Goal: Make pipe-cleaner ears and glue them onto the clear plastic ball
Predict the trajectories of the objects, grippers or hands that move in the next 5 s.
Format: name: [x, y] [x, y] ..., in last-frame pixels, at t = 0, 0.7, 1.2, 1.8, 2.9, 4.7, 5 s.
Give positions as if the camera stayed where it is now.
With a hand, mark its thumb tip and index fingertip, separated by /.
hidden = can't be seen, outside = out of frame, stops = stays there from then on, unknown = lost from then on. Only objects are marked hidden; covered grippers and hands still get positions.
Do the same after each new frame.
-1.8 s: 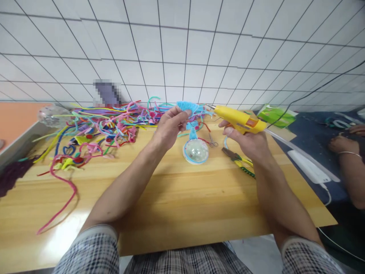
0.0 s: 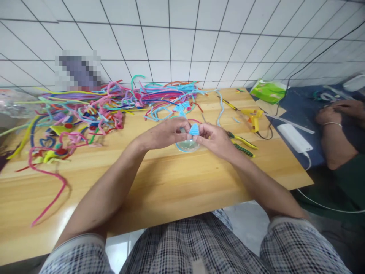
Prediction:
blue triangular pipe-cleaner ear: [194, 130] [196, 120] [197, 123] [197, 123] hidden [205, 119] [198, 130]
clear plastic ball with pipe-cleaner trim: [186, 142] [185, 140] [184, 139] [184, 139] [184, 139] [181, 130] [181, 130]
left hand: [193, 139]/[187, 138] [190, 142]/[179, 125] [186, 138]/[178, 128] [186, 139]/[180, 127] [185, 141]/[178, 129] [174, 126]/[164, 116] [199, 141]/[188, 134]
right hand: [188, 137]/[198, 138] [193, 123]/[204, 128] [193, 127]/[203, 129] [193, 129]/[202, 131] unknown

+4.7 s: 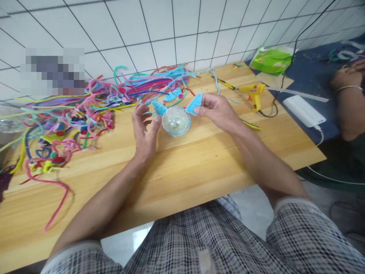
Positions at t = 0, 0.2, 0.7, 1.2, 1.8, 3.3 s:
yellow hot glue gun: [254, 92] [254, 92] [254, 92] [252, 84] [216, 56] [224, 63]
blue triangular pipe-cleaner ear: [194, 104] [187, 118] [180, 114] [164, 81] [139, 41] [147, 39]
left hand: [161, 118]/[150, 108] [188, 131]/[178, 125] [186, 118]/[172, 123] [175, 85]/[163, 89] [146, 30]/[135, 58] [157, 30]/[145, 61]
right hand: [185, 114]/[195, 110] [183, 129]/[183, 118] [246, 106]/[258, 103] [245, 92]/[252, 97] [193, 81]/[195, 75] [199, 82]/[198, 83]

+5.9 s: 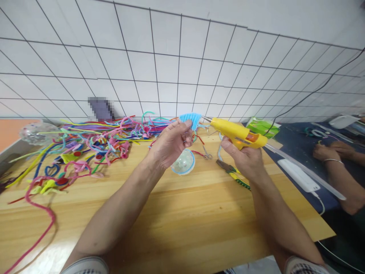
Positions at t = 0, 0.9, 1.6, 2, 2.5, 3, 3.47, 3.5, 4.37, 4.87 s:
yellow hot glue gun: hidden [242, 133] [242, 133] [241, 133] [244, 134] [234, 139] [231, 140] [231, 140] [231, 140] [272, 124]
left hand: [199, 118]/[184, 129] [199, 118]/[184, 129] [199, 118]/[185, 129] [199, 118]/[185, 130] [198, 117]/[183, 129] [195, 115]/[181, 127] [194, 114]/[182, 126] [194, 114]/[182, 126] [193, 113]/[182, 125] [199, 126]/[186, 133]

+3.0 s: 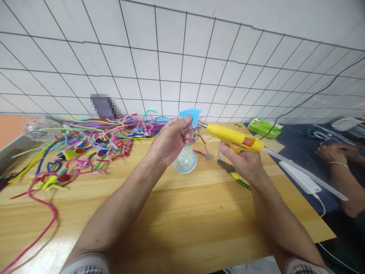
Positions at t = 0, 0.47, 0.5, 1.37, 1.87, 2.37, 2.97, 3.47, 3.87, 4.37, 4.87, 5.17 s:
yellow hot glue gun: [237, 139] [234, 140] [234, 140] [234, 140] [274, 124] [263, 151] stops
blue triangular pipe-cleaner ear: [190, 116] [190, 116] [190, 116] [190, 116] [197, 123] [205, 132] [210, 146] [207, 150] [214, 139] [198, 150] [196, 152] [196, 152]
clear plastic ball with pipe-cleaner trim: [185, 161] [185, 161] [185, 161] [185, 161] [185, 161] [185, 161] [185, 161] [185, 161] [185, 161] [186, 168] [187, 170] [183, 166]
left hand: [199, 114]/[185, 125] [198, 113]/[185, 125] [198, 113]/[185, 125] [197, 112]/[185, 124] [202, 125]/[189, 132] [208, 137]/[200, 142] [211, 152]/[200, 154] [205, 150]/[197, 145] [180, 158]/[173, 144] [183, 173]/[172, 163] [191, 178]/[179, 168] [188, 173]/[176, 163]
right hand: [217, 145]/[219, 147] [215, 145]/[215, 145] [215, 145]/[215, 145] [215, 145]/[216, 146] [259, 129]/[262, 135] [256, 154]/[256, 155] [244, 152]/[246, 152] [202, 154]/[212, 153] [210, 139]/[218, 139] [195, 149]/[199, 149] [193, 151]/[198, 152] [192, 150]/[198, 152]

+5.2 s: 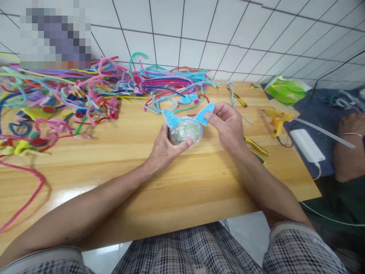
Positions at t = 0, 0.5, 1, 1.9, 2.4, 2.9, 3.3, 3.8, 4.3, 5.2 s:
right hand: [200, 110]/[207, 115] [197, 112]/[204, 116] [197, 113]/[203, 117] [196, 114]/[204, 118] [196, 114]/[203, 119] [196, 116]/[203, 119] [195, 116]/[203, 120] [195, 117]/[202, 120] [192, 121]/[197, 121] [197, 119]/[198, 116]

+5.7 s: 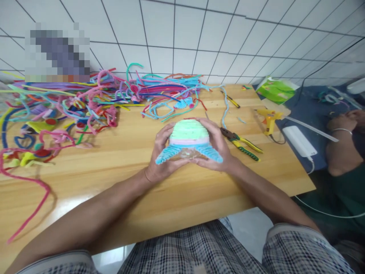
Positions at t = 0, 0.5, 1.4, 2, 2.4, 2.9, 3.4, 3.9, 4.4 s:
blue triangular pipe-cleaner ear: [211, 154] [206, 159] [192, 159] [190, 158] [189, 157] [189, 157] [193, 154] [194, 154] [194, 156]
clear plastic ball with pipe-cleaner trim: [189, 139] [197, 138] [192, 145] [192, 145] stops
left hand: [195, 164]/[174, 130] [182, 147]/[182, 130] [189, 159]/[196, 153] [189, 157]/[194, 153] [188, 156]/[194, 152] [188, 155]/[194, 151] [185, 156]/[190, 151] [185, 154]/[188, 154] [185, 154]/[189, 155]
right hand: [188, 166]/[199, 122] [196, 160]/[209, 127] [188, 163]/[191, 133] [189, 165]/[193, 134] [195, 154]/[194, 152] [195, 151]/[193, 153] [198, 149]/[195, 150] [199, 149]/[196, 151] [200, 151]/[197, 153]

